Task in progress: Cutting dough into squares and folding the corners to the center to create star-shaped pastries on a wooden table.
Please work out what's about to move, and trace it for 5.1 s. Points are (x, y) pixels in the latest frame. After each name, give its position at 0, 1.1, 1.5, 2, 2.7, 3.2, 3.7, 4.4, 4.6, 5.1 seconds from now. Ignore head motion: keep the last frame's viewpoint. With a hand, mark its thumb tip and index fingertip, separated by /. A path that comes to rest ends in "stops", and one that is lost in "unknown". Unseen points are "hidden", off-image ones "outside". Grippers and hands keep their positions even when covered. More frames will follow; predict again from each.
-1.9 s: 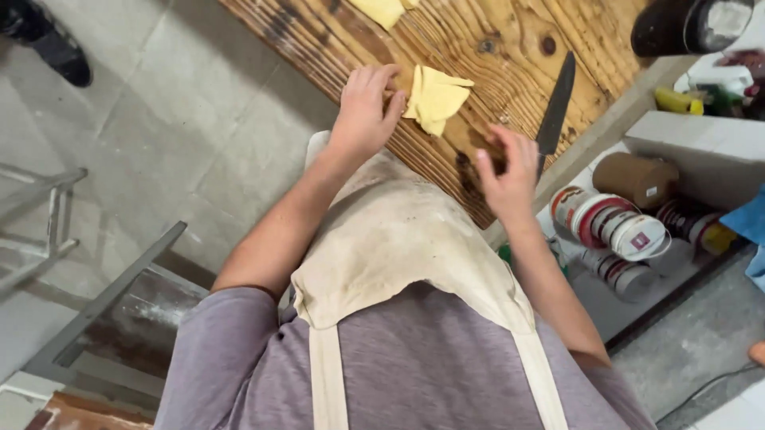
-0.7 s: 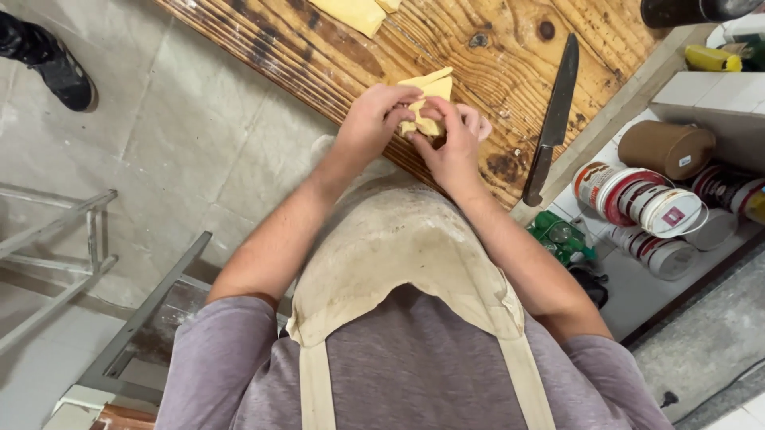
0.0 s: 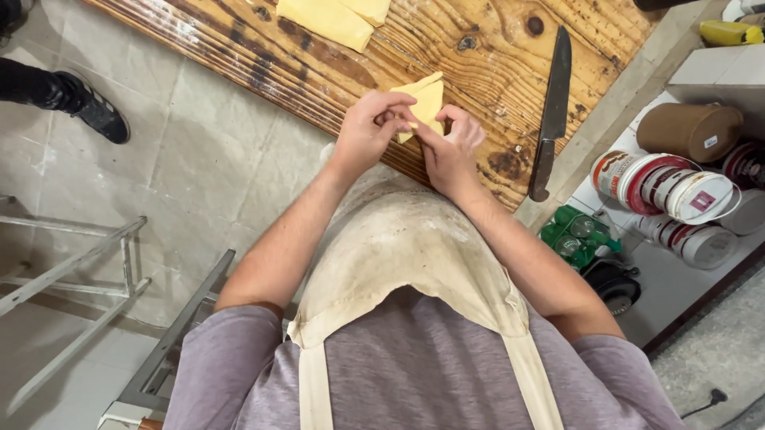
yellow dough pastry piece: (421, 105) (427, 105) (429, 104) (427, 104) (418, 112) (416, 110) (414, 112) (410, 116) (411, 121) (423, 108)
left hand: (400, 114)/(414, 98) (409, 107)/(405, 107) (422, 116)/(420, 108) (423, 103)/(419, 85) (409, 105)/(402, 102) (412, 113)/(411, 101) (417, 121)/(398, 111) (394, 155)/(403, 126) (391, 127)/(394, 93) outside
right hand: (436, 134)/(408, 115) (422, 125)/(432, 117) (420, 126)/(428, 117) (440, 121)/(432, 106) (418, 119)/(425, 113) (419, 118)/(416, 112) (420, 123)/(419, 112) (431, 134)/(419, 113) (424, 127)/(433, 76) (442, 83)/(449, 68)

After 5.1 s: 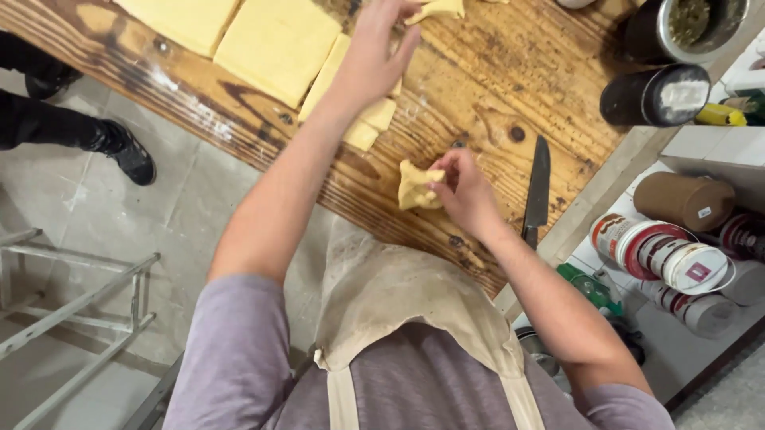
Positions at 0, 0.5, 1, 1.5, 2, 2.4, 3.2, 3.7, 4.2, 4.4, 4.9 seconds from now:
yellow dough pastry piece: (420, 186) (447, 105) stops
yellow dough pastry piece: (438, 8) (442, 10) (430, 197) (423, 196) (425, 198) (425, 197) (433, 193) (426, 197) (431, 188) (432, 189) (421, 188)
left hand: (417, 35)/(420, 11) (425, 37)/(425, 9) (412, 186)/(401, 183) (417, 200)/(406, 194) (413, 209)/(410, 203) (396, 209)/(403, 210) (430, 199)/(420, 189) (410, 206)/(403, 200) (418, 199)/(427, 194) (428, 201)/(426, 182) (436, 202)/(424, 175)
right hand: (433, 178)/(439, 166) (484, 126)/(499, 102) (436, 201)/(454, 173) (416, 219)/(424, 206) (419, 207)/(431, 204) (418, 214)/(423, 200) (453, 206)/(426, 203) (414, 218)/(420, 208) (415, 217)/(420, 208) (422, 224)/(421, 207) (449, 203)/(432, 193)

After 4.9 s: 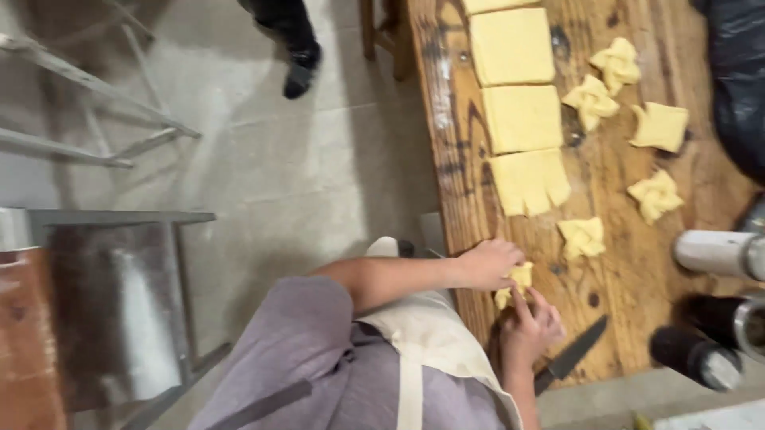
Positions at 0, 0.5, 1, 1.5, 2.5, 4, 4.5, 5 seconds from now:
yellow dough pastry piece: (515, 282) (518, 292) (512, 289) (509, 290) stops
left hand: (526, 299)/(528, 276) (517, 286)/(520, 280) (496, 292)/(503, 280) (507, 295)/(517, 293) (509, 296)/(519, 285) (497, 298)/(517, 295) (481, 280)/(496, 263) (337, 249)/(346, 243)
right hand: (518, 312)/(518, 293) (523, 301)/(527, 292) (501, 306)/(511, 300) (501, 304)/(509, 299) (513, 302)/(523, 304) (511, 318)/(517, 299) (527, 304)/(534, 283) (508, 297)/(530, 288)

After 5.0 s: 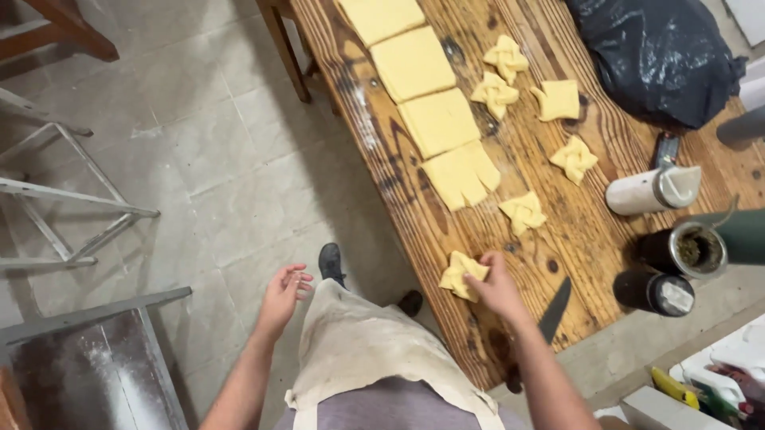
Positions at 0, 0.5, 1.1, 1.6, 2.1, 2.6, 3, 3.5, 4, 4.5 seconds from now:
yellow dough pastry piece: (464, 275) (510, 134) (510, 134) (510, 134) (510, 134) (510, 134) (510, 134) hidden hidden hidden
yellow dough pastry piece: (557, 100) (557, 100) (557, 100) (554, 105) (388, 34) (392, 124) (445, 209) (464, 246) (469, 238) (473, 235)
left hand: (299, 278)/(307, 270) (198, 214)/(205, 211) (189, 146)/(203, 150) (192, 236)/(194, 251) (344, 23)/(360, 22) (400, 108)/(403, 112) (443, 205)/(448, 198) (463, 232)/(460, 229) (468, 228)/(469, 226) (465, 231)/(469, 226)
right hand: (464, 278)/(481, 265) (539, 150)/(568, 153) (588, 113)/(595, 120) (544, 105)/(566, 107) (410, 59)/(435, 36) (405, 130)/(407, 130) (451, 214)/(468, 219) (463, 245)/(476, 252) (471, 237)/(482, 235) (445, 250)/(472, 240)

